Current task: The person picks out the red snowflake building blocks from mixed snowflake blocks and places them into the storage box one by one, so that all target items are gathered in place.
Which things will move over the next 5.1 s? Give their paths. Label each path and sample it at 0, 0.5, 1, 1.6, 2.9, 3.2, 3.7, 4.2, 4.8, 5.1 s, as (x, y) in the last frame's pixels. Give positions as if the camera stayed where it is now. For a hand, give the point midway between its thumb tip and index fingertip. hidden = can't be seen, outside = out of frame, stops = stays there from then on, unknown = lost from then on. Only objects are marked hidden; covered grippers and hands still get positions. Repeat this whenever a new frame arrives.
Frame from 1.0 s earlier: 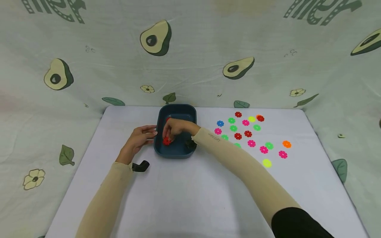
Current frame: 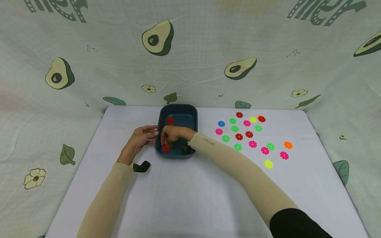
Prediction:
right hand: (166, 147) (169, 140) (186, 130) (206, 131) (220, 146) (219, 147) (217, 148) stops

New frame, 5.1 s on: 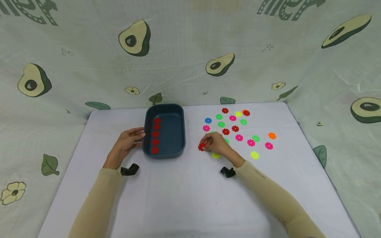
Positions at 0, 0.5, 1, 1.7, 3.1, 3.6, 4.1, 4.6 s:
red snowflake block: (202, 147) (198, 138) (187, 130) (167, 120) stops
right hand: (204, 147) (200, 138) (188, 130) (167, 119) (162, 118) (165, 120) (164, 115) (168, 118)

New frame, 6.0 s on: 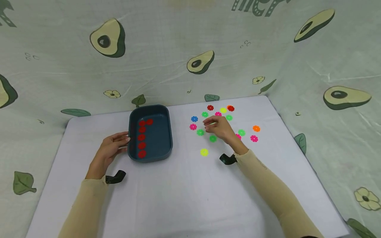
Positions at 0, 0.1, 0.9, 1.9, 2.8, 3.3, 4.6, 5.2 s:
red snowflake block: (212, 129) (212, 129) (212, 129) (212, 128) (212, 128) (211, 129) (198, 125) (182, 123)
right hand: (206, 126) (208, 126) (217, 129) (212, 128) (212, 129) (212, 129) (199, 124) (183, 121)

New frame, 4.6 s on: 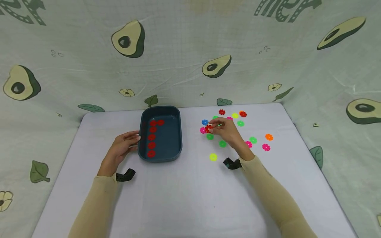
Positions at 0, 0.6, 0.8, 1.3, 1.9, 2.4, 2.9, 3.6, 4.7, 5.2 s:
red snowflake block: (209, 129) (194, 126) (189, 124) (179, 125) (169, 125) (163, 123) (160, 122) (160, 123) (160, 128) (160, 129)
right hand: (211, 127) (195, 124) (190, 123) (180, 124) (168, 124) (163, 122) (160, 121) (161, 122) (160, 127) (161, 128)

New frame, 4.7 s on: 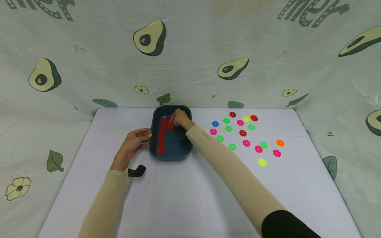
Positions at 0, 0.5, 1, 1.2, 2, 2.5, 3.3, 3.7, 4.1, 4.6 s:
right hand: (172, 125) (173, 126) (176, 123) (181, 123) (218, 133) (237, 135) (250, 133) (247, 132) stops

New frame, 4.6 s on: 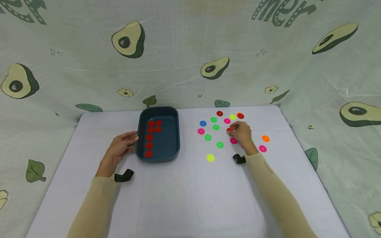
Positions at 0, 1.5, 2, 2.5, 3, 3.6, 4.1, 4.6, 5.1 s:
red snowflake block: (230, 130) (219, 134) (208, 134) (194, 131) (179, 130) (166, 129) (158, 131) (156, 133) (155, 136)
right hand: (232, 130) (222, 133) (211, 132) (196, 130) (180, 129) (166, 129) (158, 130) (156, 132) (156, 135)

